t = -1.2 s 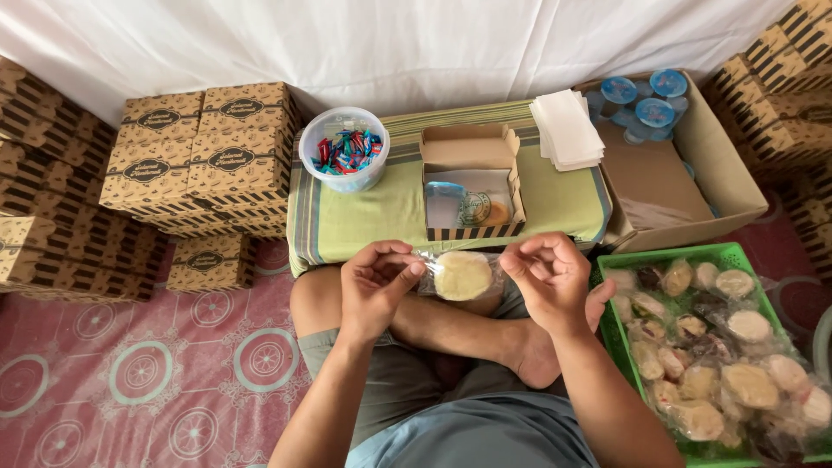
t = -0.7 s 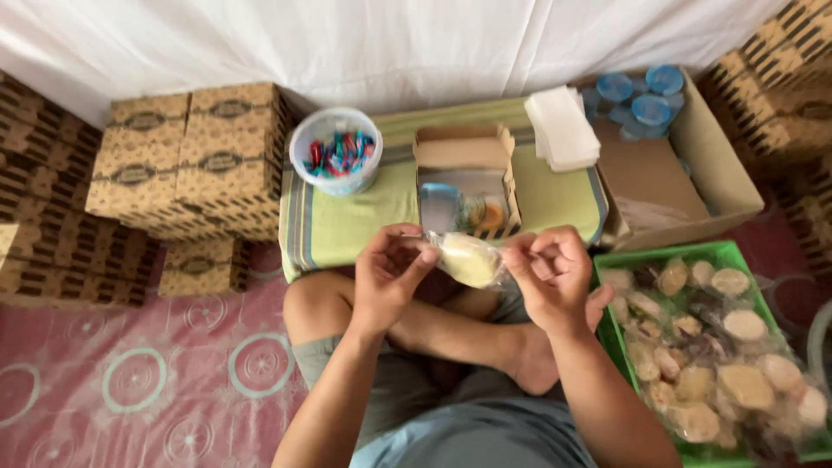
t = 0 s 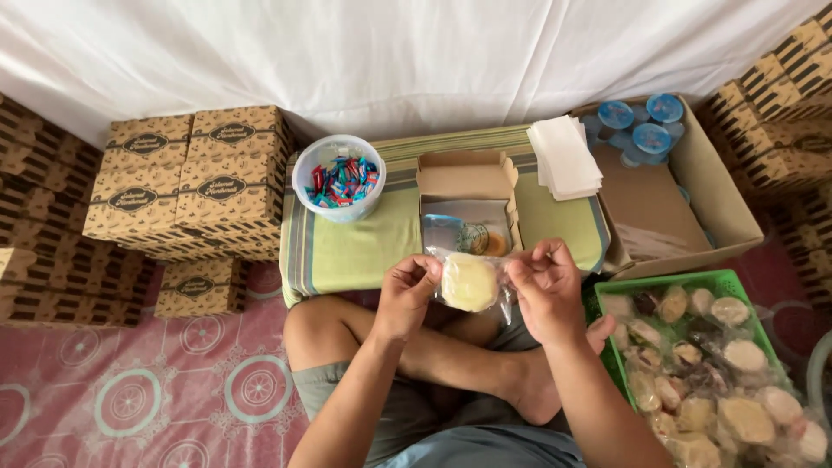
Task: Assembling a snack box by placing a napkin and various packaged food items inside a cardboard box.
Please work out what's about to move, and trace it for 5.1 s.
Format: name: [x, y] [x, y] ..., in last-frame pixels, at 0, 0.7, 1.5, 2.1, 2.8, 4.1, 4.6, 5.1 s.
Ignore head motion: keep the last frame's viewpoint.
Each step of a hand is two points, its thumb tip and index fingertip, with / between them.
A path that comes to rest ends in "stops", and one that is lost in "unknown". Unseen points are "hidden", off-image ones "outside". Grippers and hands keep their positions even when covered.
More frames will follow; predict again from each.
plastic-wrapped yellow cake: [469, 282] [444, 255] [478, 206] stops
red and blue wrapped candy: hidden hidden hidden hidden hidden hidden [436, 257] [464, 264]
left hand: [443, 266]/[442, 269] [453, 290]/[449, 264] [463, 217]/[448, 178] [471, 228]/[466, 197] [470, 217]/[467, 197] [334, 167]/[336, 164] [422, 259]/[429, 257] [459, 270]/[455, 254]
right hand: [515, 263]/[540, 258] [444, 274]/[451, 259] [488, 206]/[512, 177] [493, 225]/[497, 192] [497, 219]/[498, 195] [518, 235]/[530, 219] [463, 252]/[455, 232] [476, 262]/[476, 257]

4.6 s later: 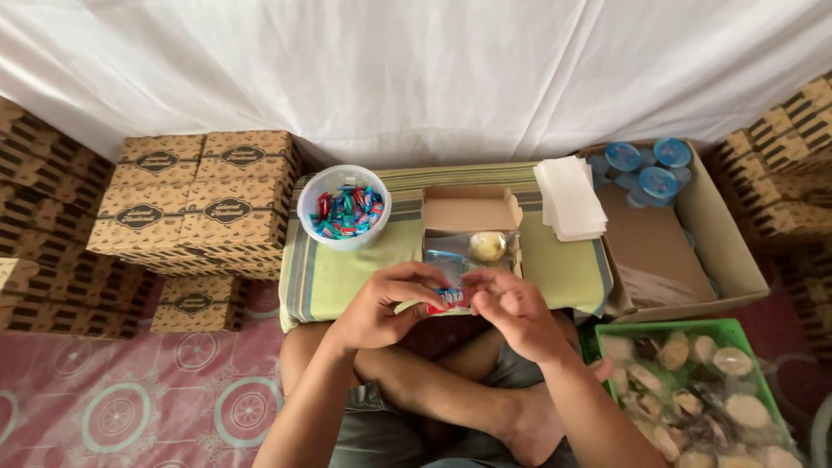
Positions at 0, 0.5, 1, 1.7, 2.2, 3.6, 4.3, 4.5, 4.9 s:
red and blue wrapped candy: [447, 299] [473, 304] [497, 285] [489, 286] [490, 283] hidden hidden hidden hidden
printed cardboard snack box: [471, 248] [471, 248] [471, 248] [471, 248] [471, 248] [481, 266] stops
left hand: [435, 305]/[443, 305] [469, 311]/[465, 294] [486, 283]/[483, 281] [474, 287]/[471, 281] [410, 216]/[421, 230] [410, 259]/[435, 235] [466, 308]/[469, 275] stops
right hand: [475, 297]/[467, 275] [487, 306]/[487, 300] [512, 287]/[515, 279] [508, 285]/[515, 289] [537, 215]/[529, 220] [544, 252]/[527, 235] [516, 299]/[516, 271] [520, 307]/[539, 265] [518, 307]/[538, 278]

